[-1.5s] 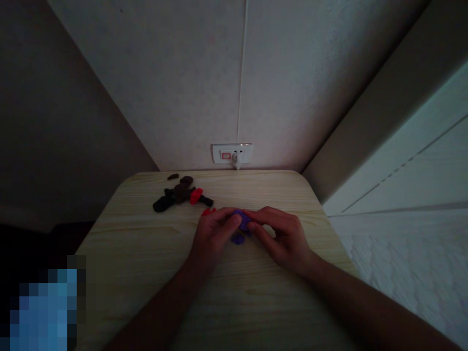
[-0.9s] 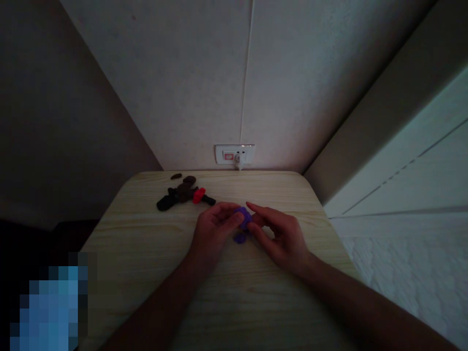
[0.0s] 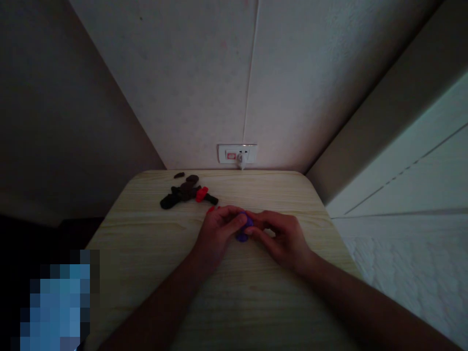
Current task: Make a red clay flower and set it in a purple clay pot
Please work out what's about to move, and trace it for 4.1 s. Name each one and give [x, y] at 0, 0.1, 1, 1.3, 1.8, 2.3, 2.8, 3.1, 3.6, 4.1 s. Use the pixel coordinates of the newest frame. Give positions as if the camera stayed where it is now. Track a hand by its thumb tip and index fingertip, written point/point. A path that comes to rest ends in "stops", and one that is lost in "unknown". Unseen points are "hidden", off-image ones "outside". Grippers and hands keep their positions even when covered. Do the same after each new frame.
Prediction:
flattened purple clay piece: [246, 220] [247, 219] [253, 213] [257, 209] [248, 213] [251, 217] [254, 219] [254, 221] [254, 221] [251, 215]
left hand: [250, 215]/[249, 215] [250, 215]/[248, 212] [252, 218]/[250, 213] [248, 211]/[247, 224] [245, 211]/[244, 217] [247, 213]/[245, 221] [243, 214]/[243, 207] [249, 222]/[252, 215] [248, 217]/[250, 215] [248, 218]/[247, 207]
right hand: [246, 231]/[243, 220] [248, 230]/[244, 216] [258, 224]/[256, 210] [260, 219]/[259, 205] [253, 229]/[250, 214] [249, 231]/[252, 200] [251, 230]/[252, 211] [251, 233]/[252, 214] [255, 227]/[250, 214] [255, 226]/[250, 213]

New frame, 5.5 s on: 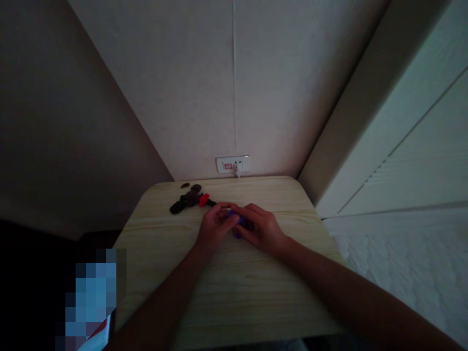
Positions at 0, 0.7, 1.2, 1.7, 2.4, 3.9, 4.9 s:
right hand: [235, 226]/[230, 208] [236, 225]/[229, 210] [237, 225]/[229, 209] [237, 224]/[230, 207] [237, 224]/[230, 208] [244, 215]/[240, 203] [243, 214]/[240, 203]

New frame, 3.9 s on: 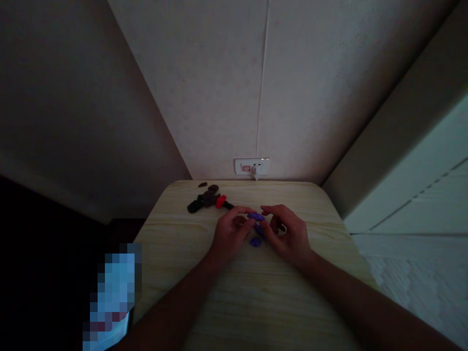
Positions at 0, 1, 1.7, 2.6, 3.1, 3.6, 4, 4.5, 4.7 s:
left hand: [257, 218]/[254, 215] [255, 219]/[254, 214] [258, 220]/[254, 216] [260, 223]/[257, 218] [262, 226]/[260, 226] [264, 228]/[259, 220] [263, 225]/[257, 227] [260, 220]/[258, 219] [258, 216]/[254, 215]
right hand: [264, 223]/[260, 210] [262, 222]/[260, 210] [260, 225]/[259, 209] [262, 223]/[259, 219] [263, 220]/[263, 224] [266, 219]/[265, 225] [265, 220]/[264, 228] [264, 221]/[261, 223] [262, 224]/[260, 209]

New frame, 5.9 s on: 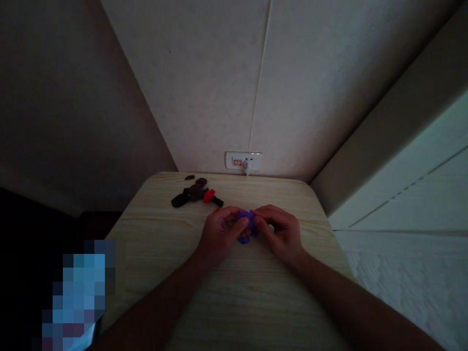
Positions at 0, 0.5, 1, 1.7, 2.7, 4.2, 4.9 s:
left hand: [251, 218]/[249, 218] [252, 219]/[249, 219] [250, 216]/[246, 215] [247, 214]/[246, 214] [244, 220]/[244, 207] [252, 223]/[246, 216] [249, 220]/[246, 215]
right hand: [255, 220]/[249, 217] [252, 220]/[248, 224] [254, 220]/[250, 214] [244, 231]/[246, 211] [244, 229]/[248, 214] [253, 218]/[250, 211] [252, 219]/[249, 218]

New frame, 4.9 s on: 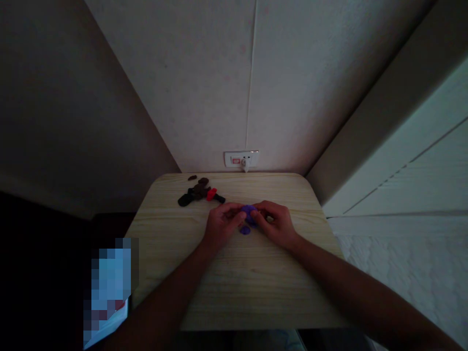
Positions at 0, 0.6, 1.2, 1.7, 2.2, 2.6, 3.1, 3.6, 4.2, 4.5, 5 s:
right hand: [252, 212]/[249, 212] [254, 210]/[254, 214] [252, 212]/[254, 218] [253, 211]/[253, 217] [253, 213]/[249, 208] [252, 213]/[251, 212] [254, 212]/[255, 215] stops

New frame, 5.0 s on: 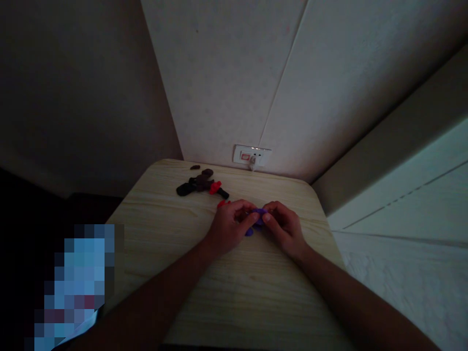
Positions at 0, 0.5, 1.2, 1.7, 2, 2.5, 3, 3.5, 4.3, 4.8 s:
flattened purple clay piece: [260, 214] [259, 215] [260, 218] [262, 215] [259, 218] [247, 211] [226, 212] hidden hidden hidden
left hand: [260, 216]/[257, 214] [261, 216]/[258, 209] [260, 212]/[255, 203] [265, 223]/[261, 221] [260, 225]/[257, 223] [250, 209]/[254, 209] [240, 202]/[231, 220] [228, 196]/[225, 213] [237, 200]/[226, 228] [244, 205]/[228, 229]

